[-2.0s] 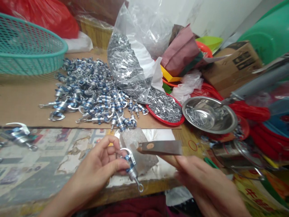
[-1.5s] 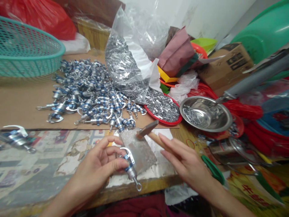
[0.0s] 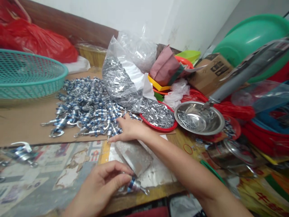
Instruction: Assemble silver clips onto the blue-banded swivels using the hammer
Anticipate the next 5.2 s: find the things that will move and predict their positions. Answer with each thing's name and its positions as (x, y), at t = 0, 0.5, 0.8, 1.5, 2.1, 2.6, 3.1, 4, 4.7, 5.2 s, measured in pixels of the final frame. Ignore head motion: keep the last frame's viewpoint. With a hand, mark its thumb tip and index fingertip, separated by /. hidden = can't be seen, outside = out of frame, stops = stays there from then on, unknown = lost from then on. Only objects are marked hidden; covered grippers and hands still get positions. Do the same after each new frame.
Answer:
wooden-handled hammer: (163, 157) (163, 157) (163, 157) (163, 157) (163, 157) (163, 157) (163, 157) (163, 157) (163, 157) (157, 151)
blue-banded swivel: (133, 185) (141, 203) (145, 201) (132, 163) (132, 158) (132, 161) (129, 166) (128, 168) (125, 164) (129, 168)
left hand: (130, 171)/(133, 176) (145, 198)/(146, 203) (146, 190)/(149, 196) (127, 160)/(129, 161) (127, 159)/(127, 146) (125, 158)/(129, 157) (126, 160)/(129, 160) (129, 166)/(122, 142) (128, 167)/(123, 144) (129, 167)/(123, 145)
right hand: (112, 142)/(117, 121) (113, 127)/(113, 121) (119, 115)/(129, 101) (158, 122)/(157, 122) (136, 148)/(131, 153) (133, 164)/(132, 156) (133, 168)/(129, 165) (157, 124)/(154, 123) (131, 176)/(128, 181) (155, 150)/(151, 141)

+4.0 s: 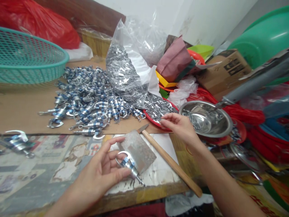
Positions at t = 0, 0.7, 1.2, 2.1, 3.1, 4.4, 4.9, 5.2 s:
wooden-handled hammer: (168, 159) (168, 159) (160, 149) (166, 158) (164, 145) stops
blue-banded swivel: (130, 166) (126, 162) (131, 166) (130, 167) (136, 161) (126, 170) (131, 166) (129, 163)
left hand: (131, 165)/(124, 138) (130, 166)/(125, 141) (131, 165)/(124, 141) (133, 166)/(130, 148) (129, 159)/(130, 154) (128, 159)/(130, 160) (130, 160)/(123, 140) (129, 159)/(120, 136)
right hand: (161, 121)/(158, 121) (134, 177)/(130, 181) (157, 149)/(154, 139) (167, 164)/(160, 146) (149, 138)/(147, 140) (140, 174)/(128, 170) (160, 117)/(155, 115) (162, 115)/(156, 114)

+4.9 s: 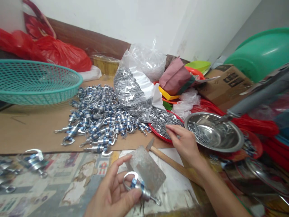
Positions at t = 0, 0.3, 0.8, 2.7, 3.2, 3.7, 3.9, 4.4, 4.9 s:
wooden-handled hammer: (174, 164) (174, 164) (174, 164) (177, 166) (183, 174) stops
blue-banded swivel: (141, 189) (138, 184) (138, 185) hidden hidden (31, 166) stops
blue-banded swivel: hidden hidden hidden hidden hidden (118, 149) (148, 178) (147, 180) (146, 190)
left hand: (142, 183)/(131, 158) (139, 180)/(128, 154) (138, 179)/(125, 154) unknown
right hand: (167, 132)/(161, 130) (168, 129)/(162, 128) (141, 176)/(141, 182) (175, 171)/(170, 156) (166, 133)/(166, 130) (171, 127)/(169, 129) (162, 146)/(158, 147) (153, 173)/(147, 176) (157, 198)/(147, 195)

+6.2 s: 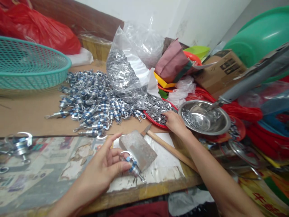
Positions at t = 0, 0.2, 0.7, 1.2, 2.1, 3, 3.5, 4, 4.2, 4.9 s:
wooden-handled hammer: (172, 150) (172, 150) (172, 150) (165, 145) (166, 168) (168, 147) stops
blue-banded swivel: (133, 165) (133, 165) (133, 167) (134, 166) (133, 165) (140, 158) (133, 155) (134, 157) (134, 158) (128, 156)
left hand: (133, 161)/(123, 136) (131, 160)/(122, 135) (132, 160)/(123, 135) (133, 160)/(123, 135) (133, 159)/(122, 134) (134, 157)/(138, 157) (133, 158)/(133, 145) (130, 155)/(133, 156) (128, 158)/(132, 159) (132, 158)/(123, 139)
right hand: (163, 118)/(161, 115) (166, 117)/(160, 115) (138, 159)/(129, 159) (159, 145)/(155, 138) (177, 179)/(164, 161) (161, 115)/(162, 113) (138, 148)/(135, 149) (143, 166)/(136, 164) (147, 168)/(137, 165) (138, 155)/(135, 153)

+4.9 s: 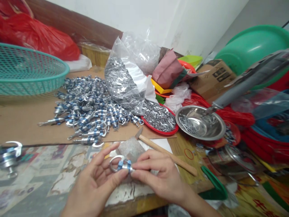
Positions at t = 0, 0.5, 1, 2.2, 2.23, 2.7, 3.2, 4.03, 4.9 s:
wooden-handled hammer: (166, 154) (166, 154) (166, 154) (166, 154) (166, 154) (164, 149) (164, 169) (163, 156) (163, 156)
blue-banded swivel: (126, 165) (131, 175) (130, 173) (130, 176) (130, 175) (130, 175) (129, 175) (134, 174) (132, 171)
left hand: (129, 167)/(121, 146) (132, 167)/(124, 146) (129, 165)/(120, 142) (128, 168)/(120, 143) (128, 168)/(119, 143) (129, 165)/(119, 142) (130, 166)/(117, 141) (127, 172)/(134, 171) (132, 173)/(138, 169)
right hand: (136, 163)/(133, 162) (160, 121)/(160, 117) (147, 136)/(144, 131) (128, 160)/(122, 160) (129, 159)/(123, 158) (162, 154)/(160, 150) (180, 189)/(164, 168) (162, 118)/(159, 117) (140, 179)/(134, 172)

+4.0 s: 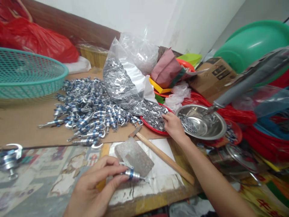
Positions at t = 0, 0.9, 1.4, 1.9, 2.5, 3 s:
blue-banded swivel: (131, 175) (129, 172) (131, 179) (129, 182) (128, 175) (128, 175)
left hand: (124, 173)/(131, 172) (128, 174)/(134, 171) (126, 177)/(129, 181) (128, 176)/(124, 152) (129, 175)/(120, 147) (129, 175)/(122, 148)
right hand: (160, 118)/(158, 117) (136, 180)/(130, 173) (143, 185)/(129, 186) (160, 127)/(157, 126) (163, 122)/(160, 121) (128, 166)/(124, 172)

